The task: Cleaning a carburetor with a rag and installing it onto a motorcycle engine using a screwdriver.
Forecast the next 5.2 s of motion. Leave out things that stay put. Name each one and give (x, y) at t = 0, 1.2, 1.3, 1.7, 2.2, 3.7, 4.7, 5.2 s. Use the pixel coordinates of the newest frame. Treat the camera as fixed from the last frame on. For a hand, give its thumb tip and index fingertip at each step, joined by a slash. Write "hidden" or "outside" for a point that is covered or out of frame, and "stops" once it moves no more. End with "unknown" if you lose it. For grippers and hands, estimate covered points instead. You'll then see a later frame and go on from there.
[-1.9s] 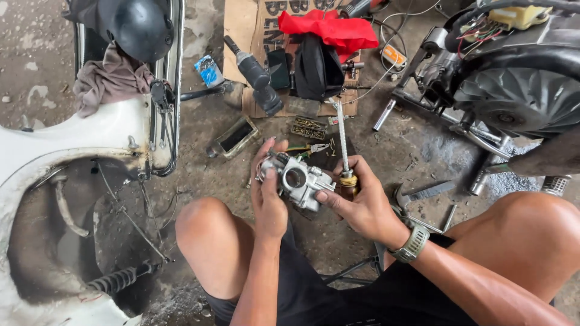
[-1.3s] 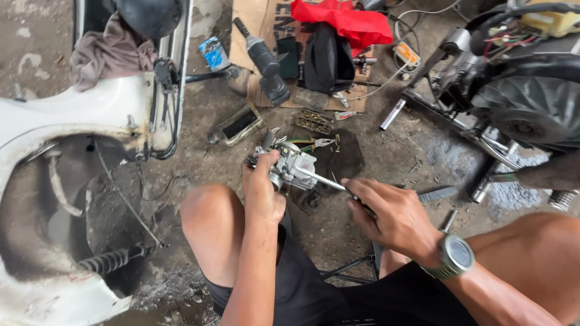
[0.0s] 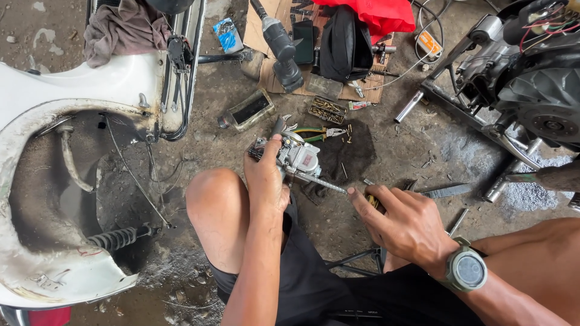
silver carburetor: (291, 156) (297, 164) (298, 161) (275, 147) (276, 156) outside hidden outside
yellow-handled screwdriver: (340, 189) (348, 207) (345, 208) (349, 156) (332, 152) hidden (373, 162) (373, 162)
dark gray-brown rag: (560, 177) (560, 177) (560, 177) (560, 177) (560, 177) outside hidden (574, 251)
left hand: (280, 134)/(266, 141) (287, 148)/(271, 143) (286, 143)/(270, 136) (232, 123)/(245, 118) (246, 133)/(245, 135) outside unknown
right hand: (367, 206)/(348, 190) (370, 225)/(370, 222) (364, 226)/(361, 214) (355, 172)/(360, 162) (334, 162)/(344, 156) outside unknown

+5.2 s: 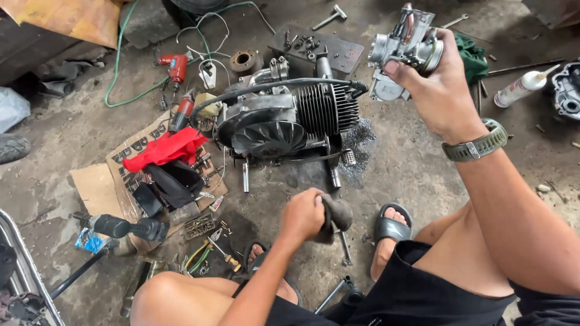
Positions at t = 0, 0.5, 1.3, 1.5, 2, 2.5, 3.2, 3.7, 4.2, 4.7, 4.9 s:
silver carburetor: (405, 53) (415, 67) (374, 81) (367, 77) (360, 58) (329, 39) (302, 65) (302, 68) (300, 70) (331, 57) (329, 76)
dark gray-brown rag: (333, 216) (320, 192) (217, 196) (224, 191) (239, 175) (233, 164) (233, 164) (233, 164) (233, 164) hidden hidden
left hand: (317, 200)/(320, 198) (302, 174)/(303, 172) (202, 193)/(204, 192) (202, 186)/(205, 184) (212, 172)/(215, 175) (154, 86)/(146, 74) (268, 99)/(263, 57) (274, 95)/(270, 62) (272, 96)/(271, 65) (270, 108)/(268, 73) (267, 119)/(269, 79)
right hand: (392, 71)/(415, 37) (408, 68)/(427, 40) (380, 75)/(377, 68) (364, 84)/(378, 46) (350, 77)/(365, 39) (323, 65)/(331, 18) (308, 89)/(302, 40) (308, 93)/(301, 45) (305, 96)/(300, 50) (333, 83)/(337, 34) (334, 101)/(332, 55)

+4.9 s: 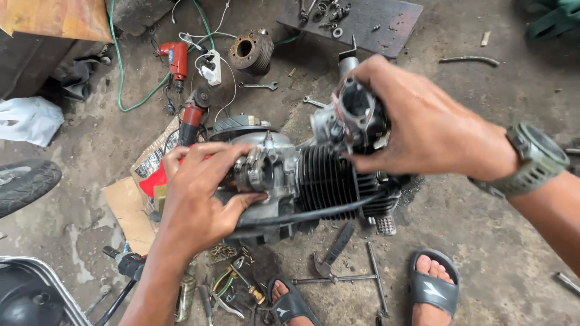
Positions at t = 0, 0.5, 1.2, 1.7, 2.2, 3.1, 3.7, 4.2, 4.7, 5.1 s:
silver carburetor: (350, 121) (331, 146) (314, 147) (327, 128) (319, 124) (314, 128) (315, 125) (317, 122) (317, 124) (316, 110)
left hand: (261, 201)/(254, 148) (270, 198)/(266, 145) (273, 183)/(268, 131) (266, 167)/(262, 122) (258, 161)/(251, 124) (253, 163)/(247, 127) (250, 163)/(244, 135) (246, 161)/(243, 132) (257, 161)/(254, 131) (285, 149)/(272, 106)
right hand: (360, 159)/(353, 89) (357, 178)/(341, 105) (341, 184)/(312, 114) (329, 169)/(303, 103) (317, 167)/(293, 103) (310, 165)/(282, 107) (301, 171)/(283, 107) (306, 168)/(286, 102) (309, 165)/(283, 106) (304, 156)/(293, 93)

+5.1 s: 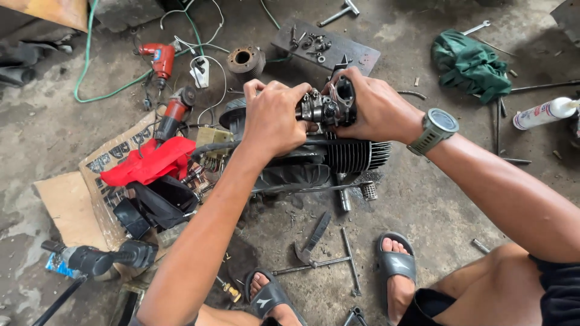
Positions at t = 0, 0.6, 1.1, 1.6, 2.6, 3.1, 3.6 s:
silver carburetor: (336, 104) (332, 103) (329, 103) (349, 98) (348, 87) stops
left hand: (311, 129)/(309, 90) (307, 120)/(306, 92) (304, 121)/(304, 91) (308, 126)/(299, 78) (273, 251)/(318, 222) (258, 257)/(298, 226) (267, 216)/(294, 207)
right hand: (332, 131)/(335, 80) (336, 128)/(336, 87) (336, 130)/(334, 85) (356, 132)/(347, 66) (337, 235)/(329, 228) (330, 266)/(321, 238) (364, 198)/(353, 194)

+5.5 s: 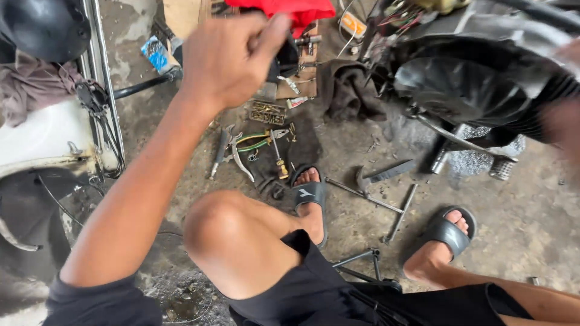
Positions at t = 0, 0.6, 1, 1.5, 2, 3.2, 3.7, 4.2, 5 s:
yellow-handled screwdriver: (278, 156) (279, 141) (300, 119) outside outside outside outside outside outside
left hand: (288, 25)/(274, 43) (281, 143)/(282, 150) (302, 122)/(303, 127) outside outside outside outside outside outside

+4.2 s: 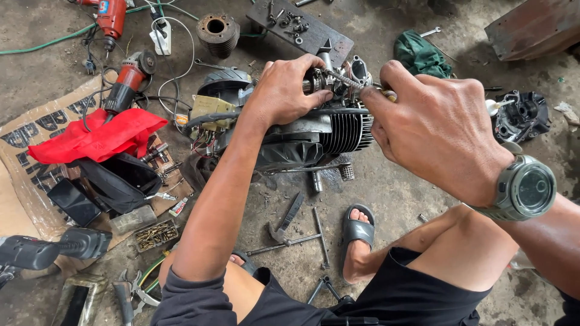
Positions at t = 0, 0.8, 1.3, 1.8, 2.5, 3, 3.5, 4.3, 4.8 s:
yellow-handled screwdriver: (357, 85) (344, 85) (342, 88) (341, 95) (339, 92) (352, 94) (356, 93) (352, 89) (361, 84)
left hand: (327, 97)/(320, 67) (323, 100)/(324, 69) (323, 101)/(322, 68) (322, 102)/(320, 70) (324, 102)/(323, 72) (325, 99)/(326, 67) (325, 100)/(325, 69) (328, 100)/(331, 70) (332, 99)/(332, 70)
right hand: (385, 112)/(379, 93) (368, 100)/(377, 89) (379, 102)/(374, 93) (373, 106)/(377, 97) (380, 106)/(377, 92) (375, 104)/(377, 85) (372, 105)/(391, 106) (377, 104)/(373, 85) (372, 90)/(386, 98)

